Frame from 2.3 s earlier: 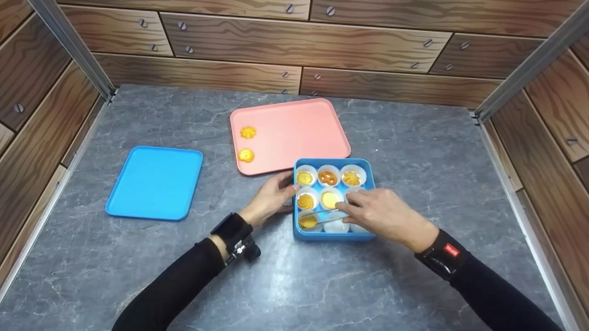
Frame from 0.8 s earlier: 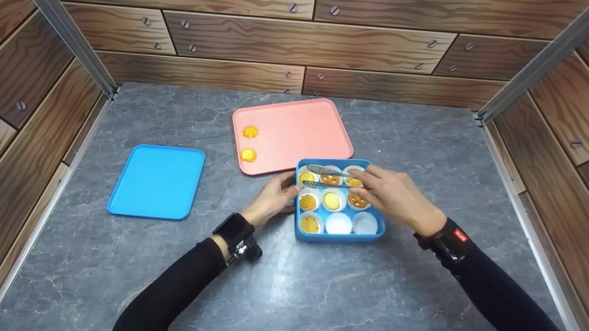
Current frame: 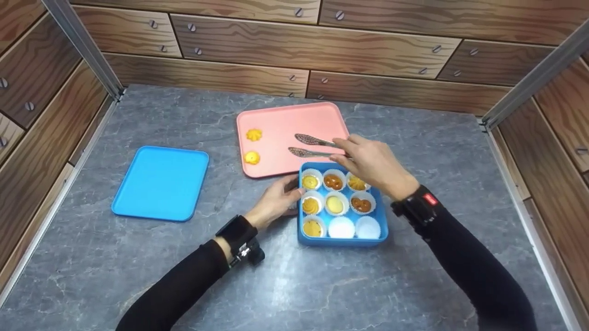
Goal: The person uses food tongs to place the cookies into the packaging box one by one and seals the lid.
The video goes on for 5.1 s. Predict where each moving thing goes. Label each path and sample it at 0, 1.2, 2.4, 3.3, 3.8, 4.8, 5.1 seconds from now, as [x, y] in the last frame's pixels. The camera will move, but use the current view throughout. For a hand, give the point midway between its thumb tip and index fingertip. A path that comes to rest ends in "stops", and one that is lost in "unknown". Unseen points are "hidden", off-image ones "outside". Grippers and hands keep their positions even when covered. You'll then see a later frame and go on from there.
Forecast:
metal food tongs: [329, 150] [288, 133] [275, 132] [312, 136] [331, 135] [353, 160] [363, 171]
orange flower-shaped cookie: [254, 135] [254, 135] [255, 133] [285, 136] [305, 133] [320, 155] [328, 168]
right hand: [339, 157] [299, 141] [287, 141] [318, 146] [340, 146] [364, 167] [373, 178]

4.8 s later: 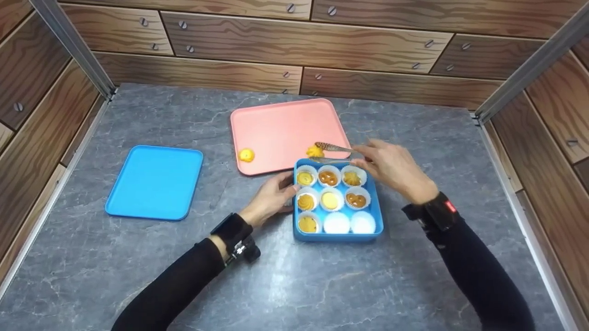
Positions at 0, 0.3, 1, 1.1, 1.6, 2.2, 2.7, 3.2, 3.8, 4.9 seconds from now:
metal food tongs: [347, 155] [357, 167] [371, 191] [372, 196] [374, 206] [371, 213] [368, 215] [367, 216] [368, 216] [365, 170]
orange flower-shaped cookie: [315, 152] [323, 164] [337, 193] [338, 199] [340, 215] [338, 221] [337, 223] [336, 224] stops
right hand: [358, 163] [367, 173] [384, 197] [386, 201] [385, 213] [382, 217] [380, 219] [377, 220] [377, 221] [374, 179]

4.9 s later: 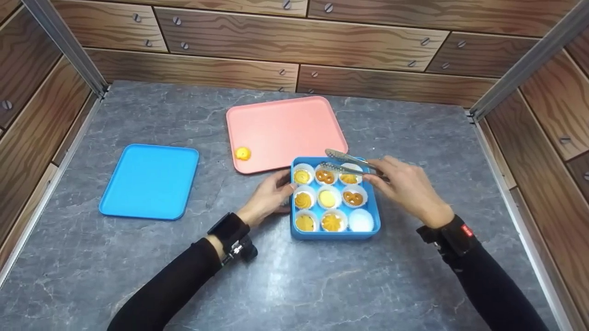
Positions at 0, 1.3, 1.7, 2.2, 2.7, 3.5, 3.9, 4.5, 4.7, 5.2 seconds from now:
metal food tongs: [363, 168] [328, 150] [299, 153] [278, 153] [268, 149] [268, 148] [273, 147] [295, 144] [306, 146] [338, 155]
round yellow cookie: [242, 154] [242, 154] [242, 154] [242, 154] [242, 154] [244, 151] [248, 148] [266, 144] [275, 144] [306, 151]
right hand: [371, 177] [335, 160] [310, 159] [290, 160] [281, 155] [280, 157] [284, 155] [307, 154] [318, 156] [349, 167]

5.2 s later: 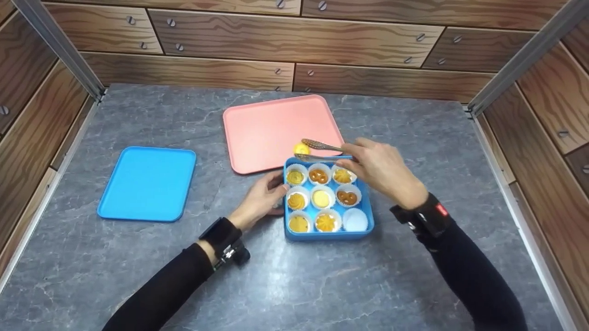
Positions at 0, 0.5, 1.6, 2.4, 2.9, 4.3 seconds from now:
metal food tongs: [335, 154] [362, 174] [388, 201] [385, 207] [383, 208] [383, 172]
round yellow cookie: [302, 150] [327, 170] [352, 204] [355, 216] [354, 220] [352, 221]
right hand: [346, 165] [373, 183] [398, 205] [396, 213] [394, 215] [394, 179]

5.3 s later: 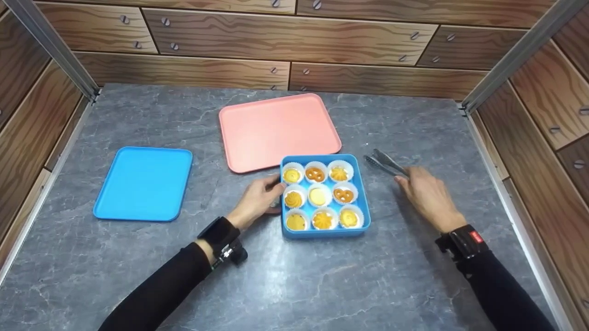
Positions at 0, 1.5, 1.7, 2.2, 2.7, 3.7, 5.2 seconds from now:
blue square box lid: [144, 184] [144, 184] [144, 184] [144, 184] [144, 184] [168, 172] [313, 143]
left hand: [293, 184] [293, 184] [292, 183] [264, 156] unknown
right hand: [407, 183] [406, 198] [405, 191] [378, 155] [343, 156] [333, 170] [359, 157]

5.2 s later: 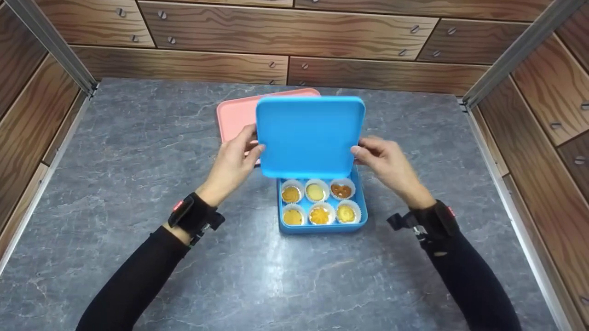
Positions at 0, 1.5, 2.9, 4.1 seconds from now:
blue square box lid: [309, 137] [323, 160] [323, 187] [321, 187]
left hand: [274, 141] [291, 169] [292, 192] [310, 177]
right hand: [356, 152] [369, 157] [365, 177] [346, 170]

